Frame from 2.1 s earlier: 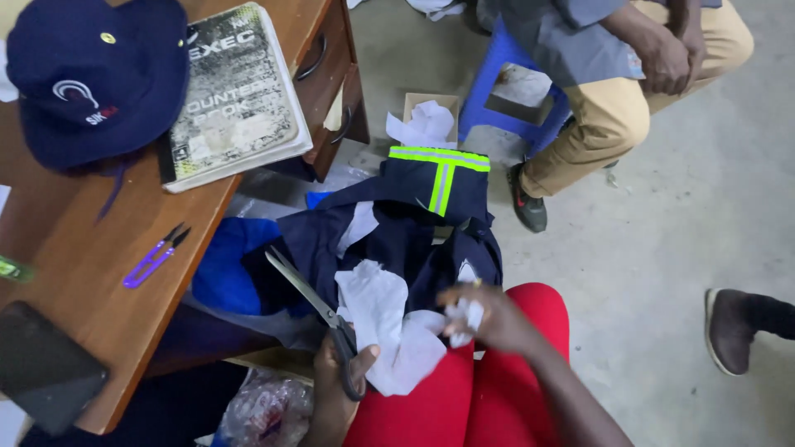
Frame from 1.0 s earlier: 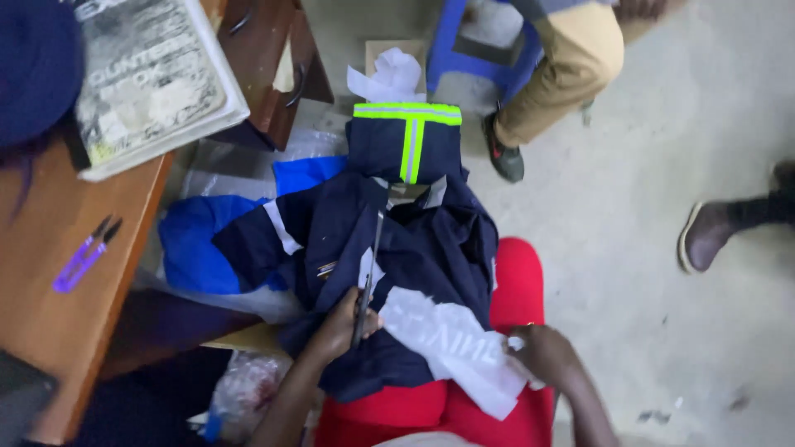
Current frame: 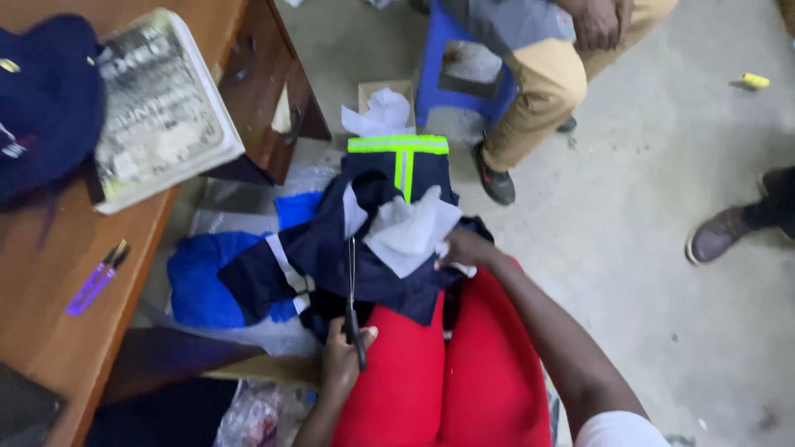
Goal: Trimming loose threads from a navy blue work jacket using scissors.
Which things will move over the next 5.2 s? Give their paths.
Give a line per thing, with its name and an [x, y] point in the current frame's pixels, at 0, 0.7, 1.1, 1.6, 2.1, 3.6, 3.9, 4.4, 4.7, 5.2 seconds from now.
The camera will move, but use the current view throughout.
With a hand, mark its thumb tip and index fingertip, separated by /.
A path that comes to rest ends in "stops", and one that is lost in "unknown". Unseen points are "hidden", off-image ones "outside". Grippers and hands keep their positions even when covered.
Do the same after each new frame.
black-handled scissors: [352, 304] [261, 327] [172, 350] [214, 334] [238, 325] [423, 377] [443, 364] [449, 335] [446, 329] [434, 333]
navy blue work jacket: [360, 255] [324, 196] [361, 282] [347, 312] [352, 288] [390, 268] [394, 261] stops
bunch of white backing fabric scraps: [455, 261] [358, 199] [453, 350] [472, 342] [448, 307] [470, 318] [480, 317] [478, 323] [480, 324] [476, 331]
left hand: [374, 327]/[357, 319] [337, 190]/[339, 175] [231, 336]/[254, 319] [268, 434]/[303, 409] [265, 376]/[257, 338] [419, 431]/[411, 423] [450, 411]/[449, 400] [458, 374]/[452, 353] [453, 370]/[455, 356] [436, 368]/[430, 371]
right hand: [435, 270]/[425, 239] [387, 150]/[373, 149] [408, 313]/[419, 278] [447, 321]/[467, 315] [447, 280]/[459, 296] [467, 279]/[473, 299] [474, 266]/[472, 266] [481, 278]/[480, 279] [482, 281]/[476, 282] [479, 292]/[477, 287]

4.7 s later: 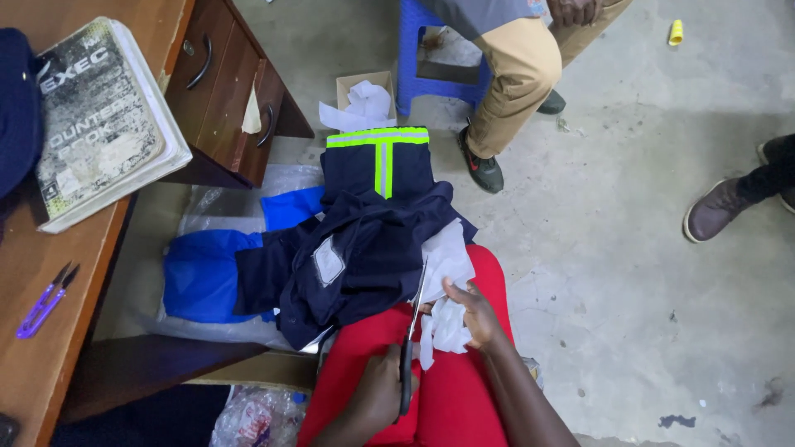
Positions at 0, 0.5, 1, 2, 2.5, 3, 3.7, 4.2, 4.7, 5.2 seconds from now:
black-handled scissors: [411, 333] [398, 337] [369, 336] [450, 244] [290, 343] [325, 282] [357, 240] [317, 240] [354, 387] [387, 359]
navy blue work jacket: [360, 263] [360, 261] [368, 265] [359, 264] [333, 305] [309, 308] [316, 285] [330, 271] [324, 284] [331, 279]
bunch of white backing fabric scraps: [446, 325] [444, 332] [444, 317] [422, 343] [404, 381] [380, 367] [400, 351] [414, 338] stops
left hand: [417, 375]/[420, 360] [400, 374]/[394, 377] [327, 367]/[341, 351] [425, 255]/[425, 239] [308, 361]/[299, 360] [327, 308]/[324, 290] [350, 254]/[345, 238] [344, 273]/[337, 252] outside/[344, 441] [391, 406]/[392, 418]
right hand: [445, 281]/[443, 282] [443, 292]/[446, 286] [470, 252]/[420, 258] [416, 326]/[419, 325] [399, 348]/[398, 335] [377, 356]/[373, 359] [381, 335]/[386, 338] [405, 303]/[399, 301] [403, 298]/[397, 294] [400, 302]/[390, 297]

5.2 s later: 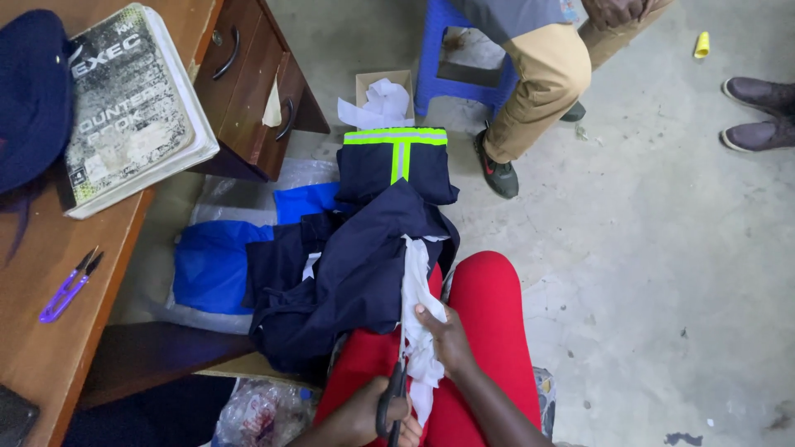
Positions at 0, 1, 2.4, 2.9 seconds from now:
black-handled scissors: [401, 363] [418, 329] [386, 295] [428, 240]
bunch of white backing fabric scraps: [424, 341] [460, 321] [449, 316] [446, 332]
left hand: [403, 411]/[404, 423] [430, 368]/[428, 387] [375, 328]/[378, 307] [415, 278]/[407, 250]
right hand: [416, 306]/[405, 301] [458, 306]/[456, 267] [427, 294]/[424, 297] [438, 294]/[441, 299]

